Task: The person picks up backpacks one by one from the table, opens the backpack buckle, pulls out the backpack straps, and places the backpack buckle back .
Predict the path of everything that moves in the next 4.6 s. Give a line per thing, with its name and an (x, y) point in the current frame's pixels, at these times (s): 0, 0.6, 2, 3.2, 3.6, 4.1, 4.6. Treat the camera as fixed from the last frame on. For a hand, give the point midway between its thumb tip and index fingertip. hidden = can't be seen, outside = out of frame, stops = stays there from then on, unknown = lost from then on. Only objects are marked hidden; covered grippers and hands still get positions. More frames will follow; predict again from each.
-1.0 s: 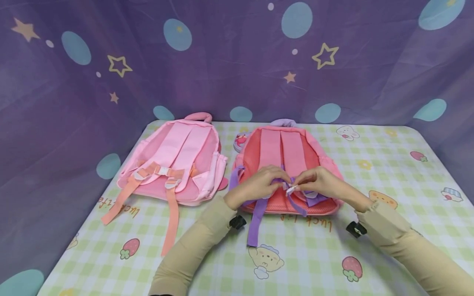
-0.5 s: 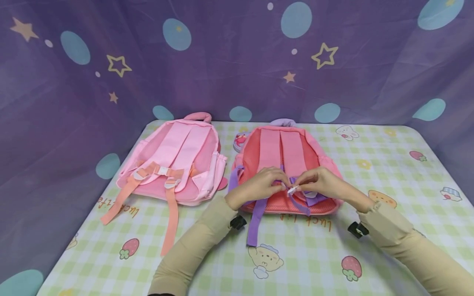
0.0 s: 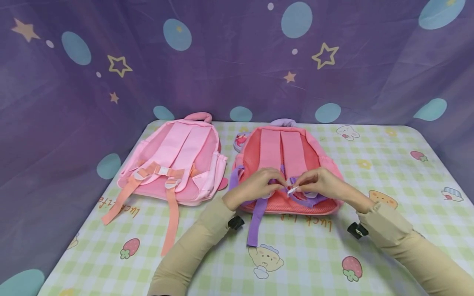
left hand: (280, 187) (274, 181) (269, 177) (271, 182) (272, 183) (260, 184) (251, 189)
right hand: (290, 189) (290, 191) (291, 198) (296, 198) (302, 195) (306, 191) (308, 192)

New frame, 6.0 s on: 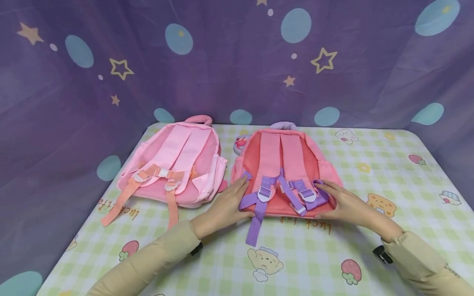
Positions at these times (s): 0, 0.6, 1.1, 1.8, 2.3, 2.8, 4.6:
coral backpack with purple straps: (285, 172) (287, 172) (297, 172) (313, 172) (327, 173) (335, 174) (381, 175)
left hand: (247, 197) (250, 198) (261, 197) (279, 197) (293, 197) (303, 198) (351, 203)
right hand: (309, 199) (311, 199) (324, 200) (342, 201) (359, 202) (371, 201) unknown

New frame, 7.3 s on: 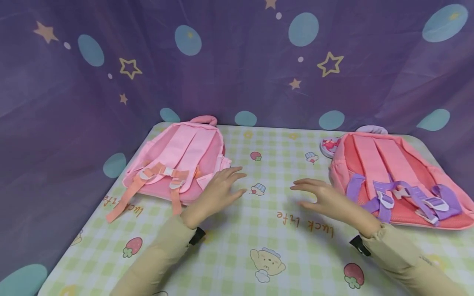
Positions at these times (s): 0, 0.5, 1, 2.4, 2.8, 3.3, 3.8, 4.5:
light pink backpack with peach straps: (180, 163) (180, 163) (180, 163) (180, 163) (181, 163) (182, 163) (192, 164) (210, 165)
left hand: (241, 183) (210, 175) (182, 173) (139, 175) (138, 176) (139, 179) (148, 183) (167, 186)
right hand: (289, 197) (261, 194) (241, 192) (203, 192) (202, 193) (202, 194) (211, 195) (233, 198)

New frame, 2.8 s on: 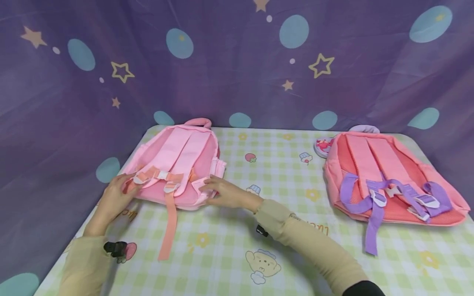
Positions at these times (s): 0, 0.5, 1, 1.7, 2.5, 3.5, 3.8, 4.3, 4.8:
light pink backpack with peach straps: (175, 166) (176, 166) (186, 167) (204, 167) (220, 168) (244, 168) (251, 168) (261, 169) (268, 170)
left hand: (131, 181) (132, 183) (142, 187) (161, 189) (179, 192) (204, 195) (210, 196) (221, 198) (229, 200)
right hand: (197, 196) (197, 197) (205, 198) (227, 200) (246, 201) (276, 203) (284, 203) (296, 205) (306, 206)

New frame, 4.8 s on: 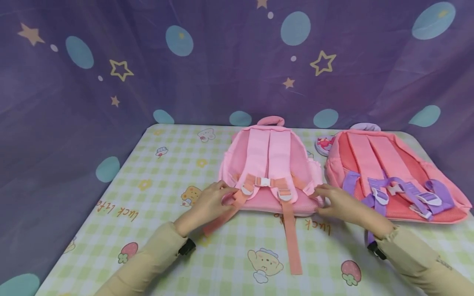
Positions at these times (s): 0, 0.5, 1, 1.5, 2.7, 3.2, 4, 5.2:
left hand: (231, 199) (231, 190) (245, 180) (255, 178) (255, 182) (254, 181) (256, 177) (255, 175)
right hand: (308, 204) (305, 198) (290, 187) (274, 182) (262, 183) (261, 184) (262, 180) (267, 178)

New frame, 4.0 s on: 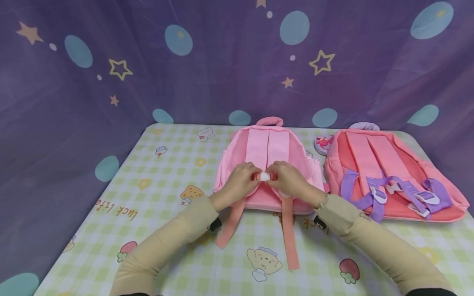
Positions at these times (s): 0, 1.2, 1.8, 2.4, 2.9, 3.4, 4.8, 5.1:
left hand: (255, 176) (254, 174) (249, 171) (247, 168) stops
right hand: (261, 179) (266, 177) (271, 180) (269, 183) (267, 184) (267, 172) (258, 164) (258, 165)

